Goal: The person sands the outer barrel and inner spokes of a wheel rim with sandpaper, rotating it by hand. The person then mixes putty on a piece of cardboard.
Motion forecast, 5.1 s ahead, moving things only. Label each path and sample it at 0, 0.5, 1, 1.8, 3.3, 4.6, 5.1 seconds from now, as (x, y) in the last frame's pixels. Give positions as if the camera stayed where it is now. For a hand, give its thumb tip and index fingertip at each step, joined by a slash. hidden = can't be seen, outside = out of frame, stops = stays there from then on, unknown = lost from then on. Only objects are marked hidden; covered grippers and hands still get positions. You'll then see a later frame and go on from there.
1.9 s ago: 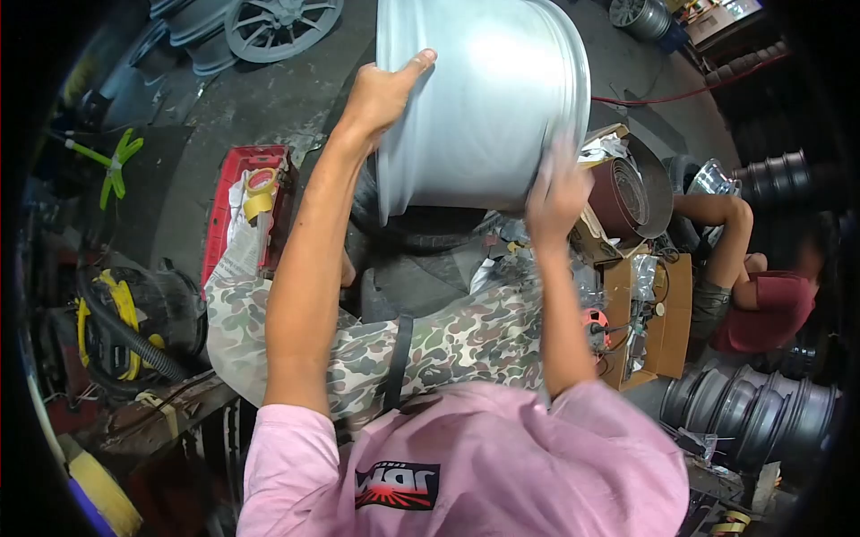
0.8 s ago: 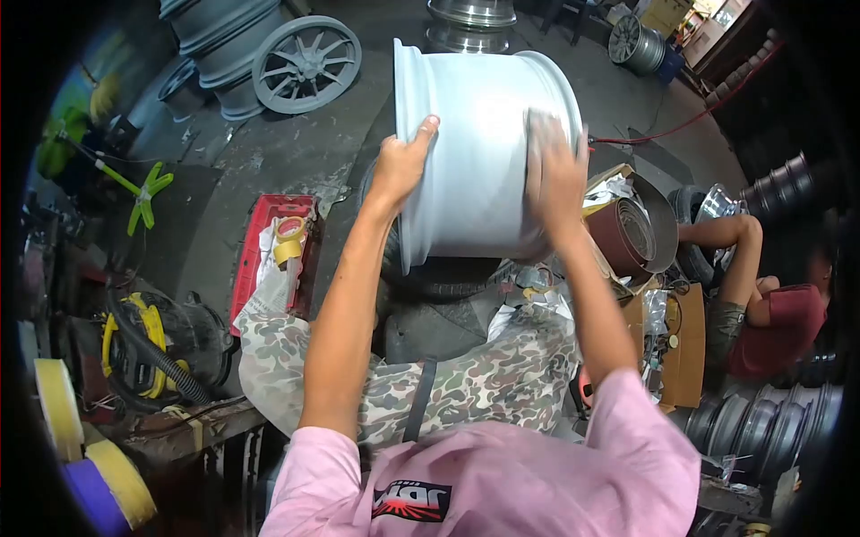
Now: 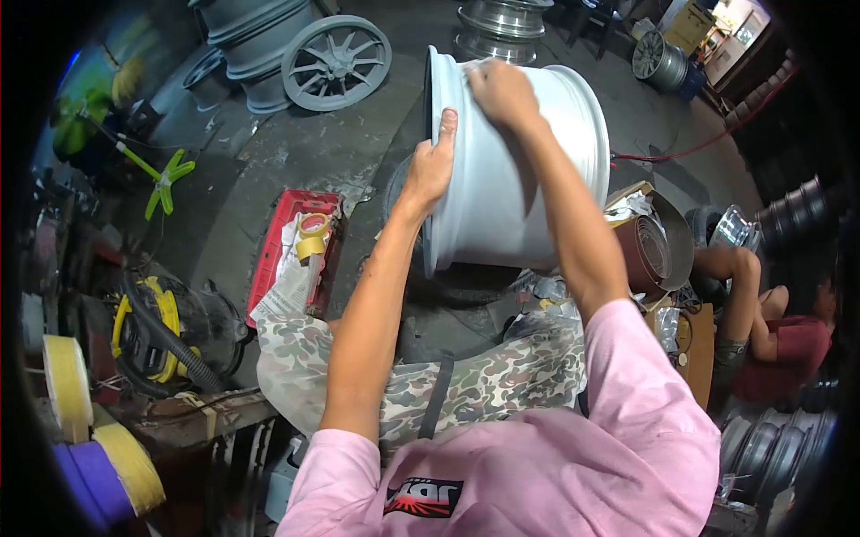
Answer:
piece of sandpaper: (476, 71) (470, 54) (465, 120) (449, 46) (446, 109) (486, 122) (498, 78)
left hand: (448, 110)/(466, 148) (436, 110)/(470, 142) (419, 121)/(466, 119) (424, 115)/(456, 125) (408, 169)/(440, 180) (449, 86)/(448, 107) (460, 95)/(452, 108)
right hand: (478, 73)/(485, 82) (461, 53)/(471, 65) (462, 146)/(457, 116) (443, 42)/(448, 51) (443, 135)/(444, 111) (479, 151)/(479, 121) (489, 76)/(496, 77)

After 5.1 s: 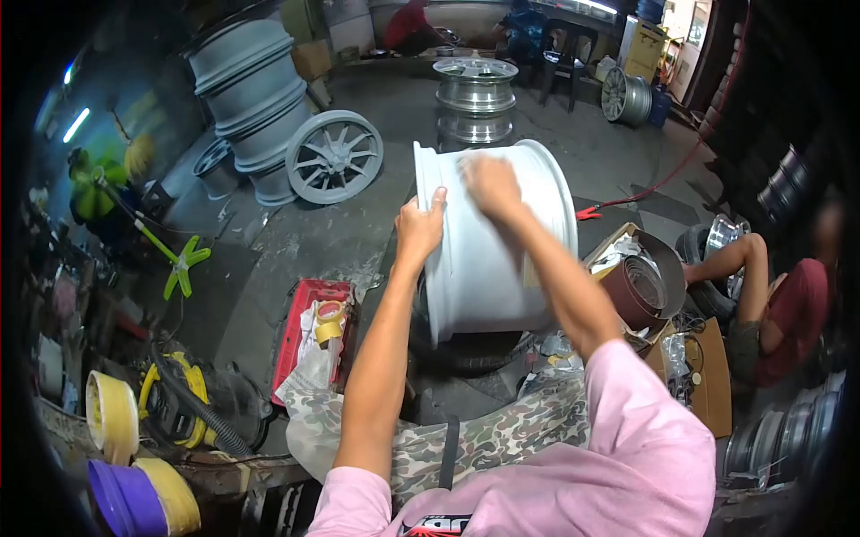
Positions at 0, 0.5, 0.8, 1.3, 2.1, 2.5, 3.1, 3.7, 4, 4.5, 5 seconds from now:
piece of sandpaper: (472, 165) (526, 167) (557, 266) (518, 140) (600, 322) (592, 236) (587, 308) (577, 318) (577, 315) (582, 318) (562, 322)
left hand: (440, 189)/(436, 200) (451, 207)/(437, 203) (455, 209)/(440, 204) (450, 209)/(438, 203) (437, 196)/(419, 206) (412, 208)/(409, 219) (572, 330)/(580, 314) (573, 317)/(562, 323) (574, 309)/(560, 304) (575, 312)/(575, 307) (566, 303)/(561, 284)
right hand: (464, 165)/(470, 163) (517, 182)/(519, 163) (551, 290)/(554, 263) (513, 139)/(523, 141) (616, 318)/(613, 313) (599, 232)/(601, 233) (602, 300)/(598, 295) (588, 328)/(580, 333) (593, 329)/(586, 323) (598, 331)/(587, 324) (596, 326)/(600, 312)

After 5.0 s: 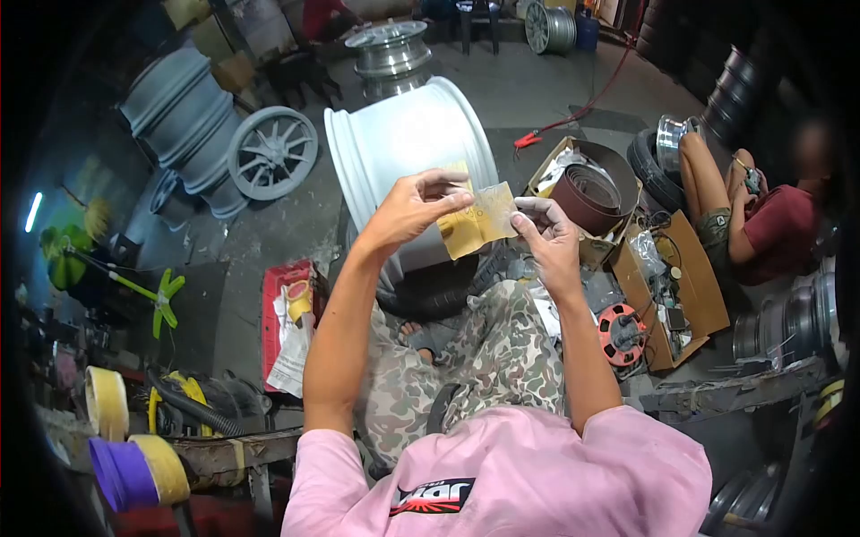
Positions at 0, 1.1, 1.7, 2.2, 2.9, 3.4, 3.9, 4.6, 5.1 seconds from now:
piece of sandpaper: (477, 220) (479, 220) (492, 205) (489, 223) (491, 227) (529, 212) (486, 238) (501, 219) (491, 212)
left hand: (468, 197)/(467, 186) (483, 199)/(485, 199) (491, 208)/(491, 193) (496, 209)/(497, 208) (473, 188)/(471, 191) (474, 227)/(461, 227) (494, 205)/(490, 202) (486, 207)/(487, 203) (474, 197)/(476, 197)
right hand: (515, 217)/(517, 203) (516, 212)/(511, 198) (512, 207)/(505, 208) (508, 210)/(501, 214) (531, 214)/(528, 223) (563, 210)/(557, 216) (521, 219)/(519, 228) (549, 206)/(543, 212) (517, 212)/(515, 217)

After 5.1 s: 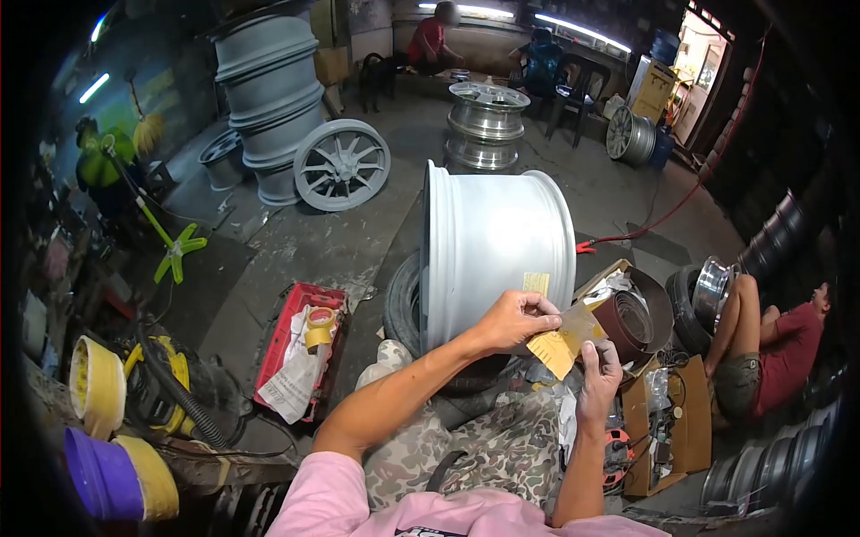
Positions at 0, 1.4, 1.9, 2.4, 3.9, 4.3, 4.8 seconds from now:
piece of sandpaper: (566, 338) (559, 340) (561, 332) (565, 321) (562, 320) (561, 322) (548, 207)
left hand: (557, 321)/(557, 320) (553, 317)/(551, 318) (551, 309)/(550, 312) (551, 300)/(552, 307) (553, 322)/(550, 327) (550, 327)/(546, 326) (465, 226)/(458, 207)
right hand: (587, 346)/(583, 349) (580, 339)/(574, 345) (574, 340)/(572, 334) (572, 333)/(575, 322) (560, 333)/(563, 326) (552, 337)/(556, 329) (549, 218)/(548, 202)

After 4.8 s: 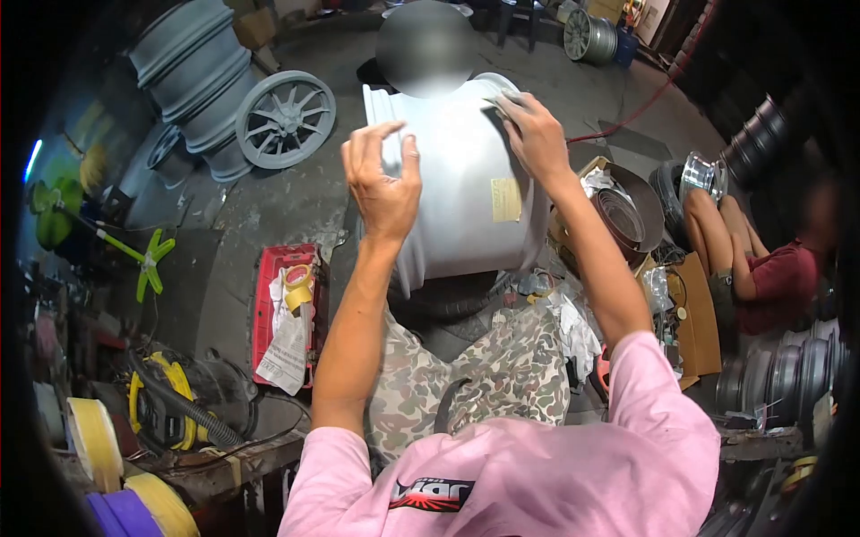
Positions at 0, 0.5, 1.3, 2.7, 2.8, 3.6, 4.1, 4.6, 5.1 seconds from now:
piece of sandpaper: (504, 105) (483, 111) (463, 91) (532, 205) (529, 168) (449, 82) (416, 129) (417, 191) (376, 191)
left hand: (408, 140)/(395, 121) (394, 151)/(405, 158) (382, 145)/(395, 153) (396, 154)/(417, 169) (401, 157)/(418, 174) (369, 149)/(414, 155) (369, 150)/(416, 149) (368, 160)/(417, 157) (345, 162)/(407, 163)
right hand: (507, 116)/(503, 99) (481, 126)/(476, 113) (465, 97)/(465, 89) (535, 221)/(535, 195) (526, 188)/(525, 162) (442, 85)/(454, 91) (416, 151)/(412, 131) (418, 227)/(404, 201) (388, 224)/(376, 200)

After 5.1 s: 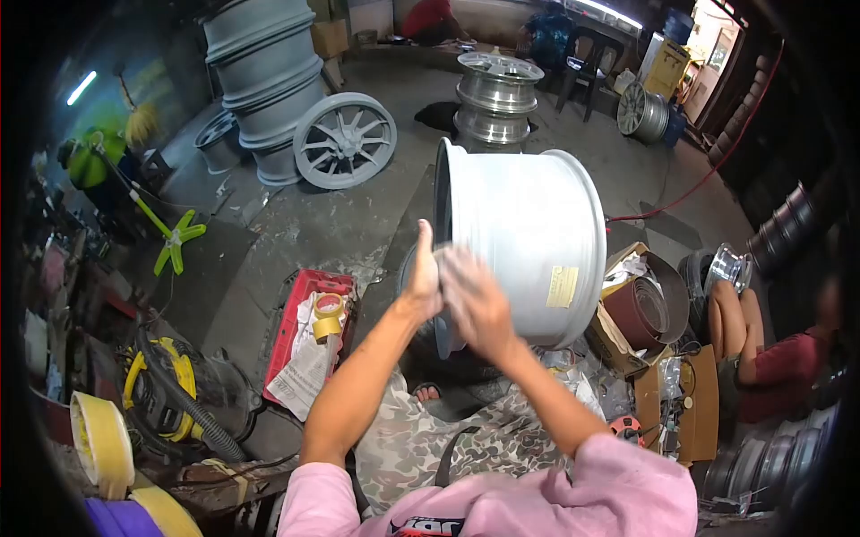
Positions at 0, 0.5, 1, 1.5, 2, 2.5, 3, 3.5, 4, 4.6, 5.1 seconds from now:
piece of sandpaper: (447, 259) (446, 138) (496, 163) (514, 281) (498, 170) (491, 281) (461, 141) (495, 165) (480, 374) (492, 157) (605, 261)
left hand: (420, 220)/(476, 233) (447, 361)/(442, 347) (449, 354)/(445, 345) (476, 339)/(466, 333) (465, 272)/(469, 283) (436, 227)/(468, 254) (426, 219)/(461, 245) (450, 221)/(467, 241) (451, 216)/(471, 233) (480, 213)/(487, 246) (487, 218)/(489, 252)
right hand: (452, 294)/(446, 269) (436, 136)/(443, 149) (494, 168)/(494, 163) (514, 303)/(510, 277) (497, 170)/(491, 165) (481, 311)/(482, 284) (456, 147)/(459, 147) (488, 182)/(485, 170) (472, 391)/(473, 372) (488, 160)/(494, 167) (605, 288)/(609, 262)

